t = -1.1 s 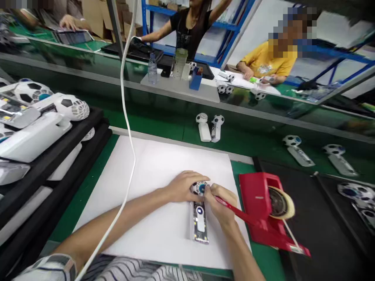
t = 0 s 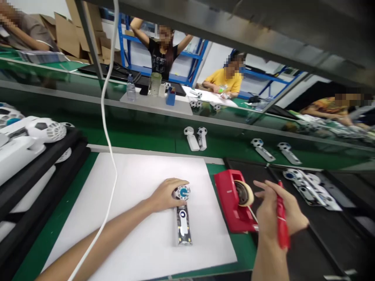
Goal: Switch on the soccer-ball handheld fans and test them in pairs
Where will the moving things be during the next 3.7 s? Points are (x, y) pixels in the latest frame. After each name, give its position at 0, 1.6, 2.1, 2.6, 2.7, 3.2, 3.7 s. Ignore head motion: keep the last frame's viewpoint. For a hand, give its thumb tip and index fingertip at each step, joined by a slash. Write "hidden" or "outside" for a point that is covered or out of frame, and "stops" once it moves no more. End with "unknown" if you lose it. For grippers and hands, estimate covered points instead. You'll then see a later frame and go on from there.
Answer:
red pen: (281, 216) (247, 170) (247, 170) (247, 170) (247, 170) (247, 170) hidden
soccer-ball handheld fan: (183, 214) hidden (186, 200) (186, 200) (186, 200) hidden hidden
soccer-ball handheld fan: (191, 138) (205, 136) (196, 137) (172, 131) (163, 134) (153, 123) (152, 123)
soccer-ball handheld fan: (202, 138) (229, 140) (239, 148) (288, 186) (241, 161) (190, 126) (190, 126)
left hand: (187, 204)/(189, 184) (219, 146)/(213, 141) (208, 135)/(204, 135) (168, 138)/(183, 129) (161, 143)/(176, 128) (159, 134)/(149, 102) (158, 132)/(161, 118)
right hand: (264, 187)/(265, 180) (224, 141)/(223, 142) unknown

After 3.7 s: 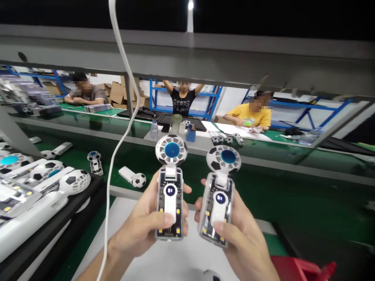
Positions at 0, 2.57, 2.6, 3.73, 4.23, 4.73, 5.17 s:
soccer-ball handheld fan: (171, 189) (140, 178) (141, 175) (158, 171) (158, 171) (170, 174) (171, 186)
soccer-ball handheld fan: (220, 195) (236, 191) (236, 191) (261, 193) stops
soccer-ball handheld fan: (95, 162) (95, 162) (95, 162) (135, 175) (140, 173) (155, 179) (155, 179)
soccer-ball handheld fan: (132, 177) (132, 177) (132, 177) (199, 193) (223, 215) (193, 245) (193, 245)
left hand: (178, 216)/(182, 185) (156, 172)/(149, 170) (157, 170)/(150, 169) (142, 172)/(137, 169) (153, 173)/(149, 167) (173, 170)/(169, 167) (177, 188)/(167, 173)

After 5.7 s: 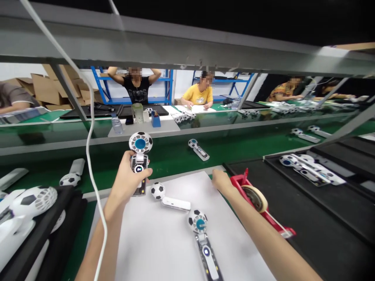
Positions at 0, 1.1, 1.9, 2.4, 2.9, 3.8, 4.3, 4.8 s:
soccer-ball handheld fan: (139, 162) (162, 165) (158, 162) (161, 158) (161, 153) (148, 153) (149, 152) (154, 153)
left hand: (153, 168)/(140, 158) (169, 170)/(156, 161) (166, 167)/(153, 158) (163, 172)/(155, 155) (161, 174)/(157, 153) (159, 174)/(157, 152) (156, 173)/(156, 152) (166, 176)/(161, 151)

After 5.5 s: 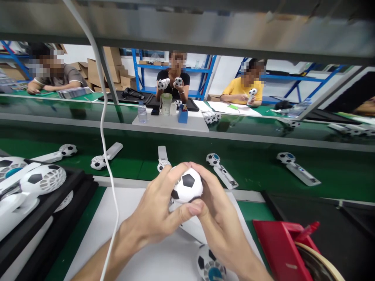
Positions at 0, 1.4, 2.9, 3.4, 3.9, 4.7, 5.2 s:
soccer-ball handheld fan: (185, 190) (177, 192) (168, 158) (175, 154) stops
soccer-ball handheld fan: (221, 170) (221, 170) hidden (239, 150) (282, 150) (331, 157) (328, 159)
soccer-ball handheld fan: (193, 229) (193, 229) (193, 229) (193, 229) (198, 197) (188, 204) (188, 204)
soccer-ball handheld fan: (163, 158) (163, 158) (163, 158) (163, 158) (163, 158) (163, 158) (289, 168)
left hand: (197, 199)/(192, 167) (201, 215)/(189, 165) (174, 153)/(171, 149) (181, 199)/(186, 188) (204, 191)/(200, 182) (216, 181)/(215, 172) (239, 162)/(240, 156)

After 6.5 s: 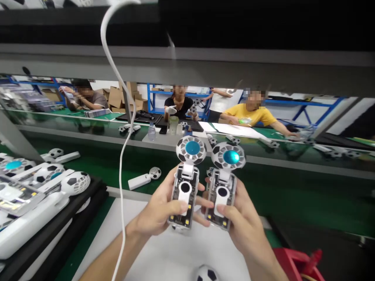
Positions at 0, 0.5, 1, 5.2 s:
soccer-ball handheld fan: (186, 183) (182, 180) (182, 181) (224, 193)
soccer-ball handheld fan: (145, 178) (145, 178) (145, 178) (200, 182)
left hand: (192, 203)/(190, 175) (193, 203)/(191, 178) (191, 196)/(194, 181) (212, 192)/(207, 188)

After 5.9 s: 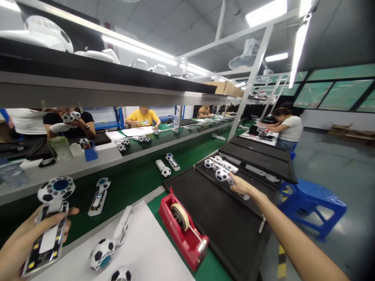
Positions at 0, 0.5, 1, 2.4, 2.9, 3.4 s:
soccer-ball handheld fan: (163, 168) (163, 168) (161, 162) (135, 211) hidden hidden
soccer-ball handheld fan: hidden hidden (43, 229) outside outside outside
right hand: (226, 175)/(227, 172) (205, 162)/(206, 159) (167, 167)/(168, 164) (187, 188)/(180, 175) (71, 204)/(64, 188) (59, 215)/(82, 181)

